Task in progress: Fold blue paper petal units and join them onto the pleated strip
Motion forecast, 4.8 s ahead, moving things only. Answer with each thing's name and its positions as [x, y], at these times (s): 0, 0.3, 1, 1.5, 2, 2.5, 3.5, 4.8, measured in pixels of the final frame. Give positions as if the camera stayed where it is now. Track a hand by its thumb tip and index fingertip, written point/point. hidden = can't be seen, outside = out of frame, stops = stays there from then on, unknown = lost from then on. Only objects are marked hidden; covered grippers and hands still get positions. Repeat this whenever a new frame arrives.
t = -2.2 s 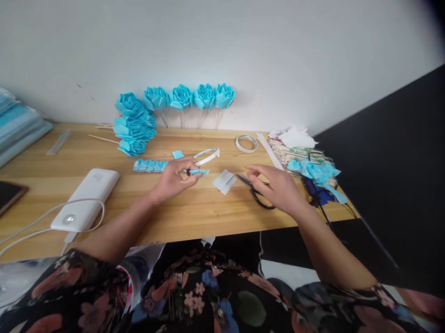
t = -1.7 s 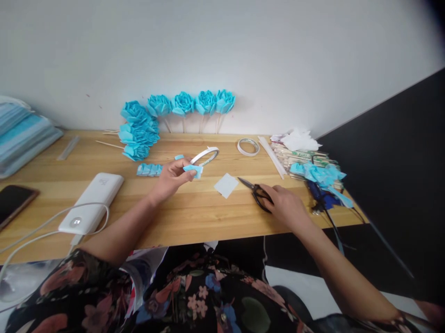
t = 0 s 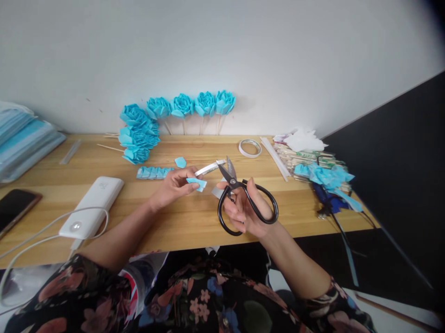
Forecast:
white tape roll: [208, 168] [207, 168] [210, 168] [214, 174] [214, 176] [216, 175] [212, 175] [207, 165]
black-handled scissors: [241, 196] [239, 198] [250, 199] [244, 187] [240, 189] [265, 174] [243, 195] [263, 201]
folded blue paper petal: [197, 184] [197, 184] [198, 183] [205, 193] [206, 195] [203, 191] [201, 190] [196, 179]
small white tape piece: hidden hidden [237, 162] [236, 155] [230, 158] [268, 135] hidden [248, 171]
left hand: [201, 185]/[195, 188] [200, 186]/[195, 189] [202, 185]/[195, 188] [205, 193]/[205, 195] [207, 195]/[205, 198] [206, 193]/[203, 194] [205, 192]/[200, 195] [202, 181]/[194, 184]
right hand: [246, 176]/[218, 186] [238, 181]/[214, 189] [259, 196]/[226, 187] [230, 180]/[231, 170] [234, 181]/[228, 171] [242, 173]/[247, 162] [245, 177]/[223, 188] [259, 192]/[252, 192]

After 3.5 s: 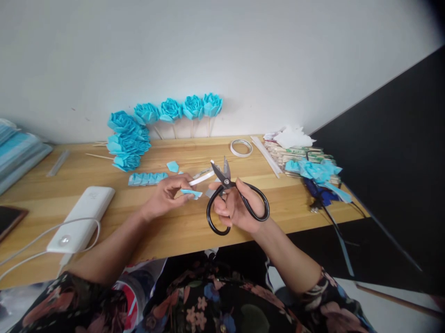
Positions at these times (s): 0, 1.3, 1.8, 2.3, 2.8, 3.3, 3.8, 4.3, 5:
white tape roll: [202, 178] [197, 167] [198, 169] [202, 177] [227, 166] [247, 166] stops
black-handled scissors: [233, 195] [254, 203] [250, 200] stops
folded blue paper petal: [192, 193] [187, 183] [185, 180] [184, 187] [182, 177] [186, 177] stops
small white tape piece: hidden [239, 170] [236, 173] [233, 175] [230, 177] stops
left hand: [196, 195]/[191, 198] [192, 184]/[186, 187] [189, 183]/[183, 186] [185, 189]/[182, 191] [187, 177]/[187, 177] [190, 178]/[190, 177] [189, 177]/[188, 177] [190, 176]/[187, 176] [190, 176]/[184, 179]
right hand: [234, 177]/[213, 189] [250, 190]/[244, 191] [256, 192]/[249, 191] [218, 165]/[208, 163] [237, 163]/[234, 164] [252, 171]/[244, 168] [248, 175]/[238, 174] [247, 174]/[240, 170] [239, 184]/[236, 182]

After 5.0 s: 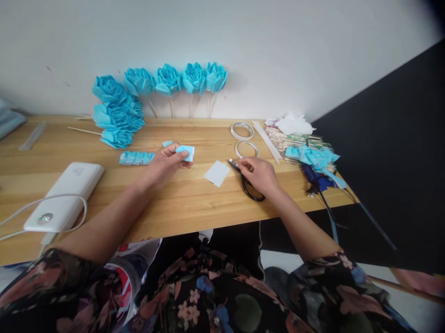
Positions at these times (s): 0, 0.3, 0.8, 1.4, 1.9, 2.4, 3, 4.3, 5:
folded blue paper petal: [186, 153] [188, 155] [191, 158] [188, 155] [188, 154] [188, 154] [191, 155] [193, 160] [192, 153]
left hand: [190, 153]/[183, 157] [192, 155]/[185, 159] [195, 157]/[192, 163] [193, 156]/[190, 159] [192, 156]/[189, 160] [193, 154]/[191, 158] [194, 155]/[194, 158] stops
right hand: [240, 167]/[236, 165] [242, 164]/[240, 164] [211, 154]/[205, 158] [201, 156]/[195, 158] [198, 156]/[193, 160] [198, 157]/[192, 158] [201, 152]/[200, 146] [196, 160]/[200, 162] [202, 150]/[197, 152]

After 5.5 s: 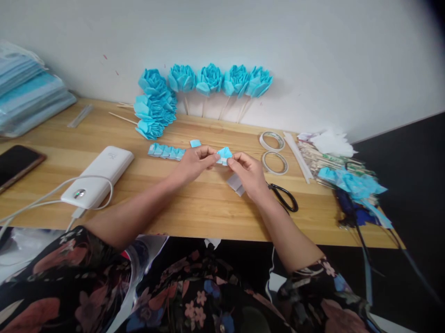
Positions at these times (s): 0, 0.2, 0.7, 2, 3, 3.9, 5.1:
folded blue paper petal: [224, 155] [223, 154] [226, 165] [223, 159] [222, 160] [223, 159] [229, 163]
small white tape piece: hidden hidden hidden [258, 167] [228, 161] [226, 162] hidden
left hand: [222, 155]/[216, 161] [225, 159]/[215, 165] [228, 170]/[217, 174] [226, 165]/[217, 172] [227, 165]/[218, 173] [224, 163]/[217, 171] [226, 166]/[220, 169]
right hand: [228, 160]/[229, 166] [228, 160]/[229, 166] [227, 160]/[226, 164] [261, 168]/[258, 169] [234, 161]/[227, 163] [237, 158]/[228, 149] [233, 158]/[231, 147]

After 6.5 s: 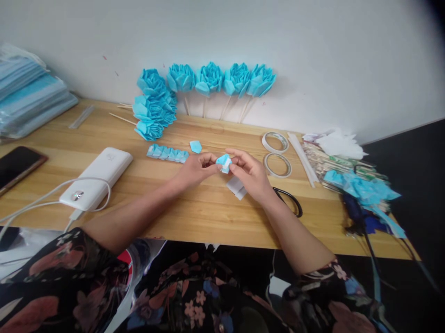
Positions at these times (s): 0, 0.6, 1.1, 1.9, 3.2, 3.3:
left hand: [224, 167]/[217, 170] [226, 172]/[216, 176] [226, 165]/[216, 170] [223, 156]/[217, 170] [226, 172]/[218, 178] [226, 173]/[220, 179]

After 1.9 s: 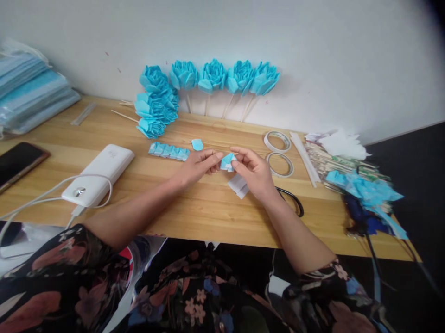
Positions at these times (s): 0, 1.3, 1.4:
left hand: [225, 154]/[219, 168] [228, 170]/[220, 176] [228, 171]/[221, 177]

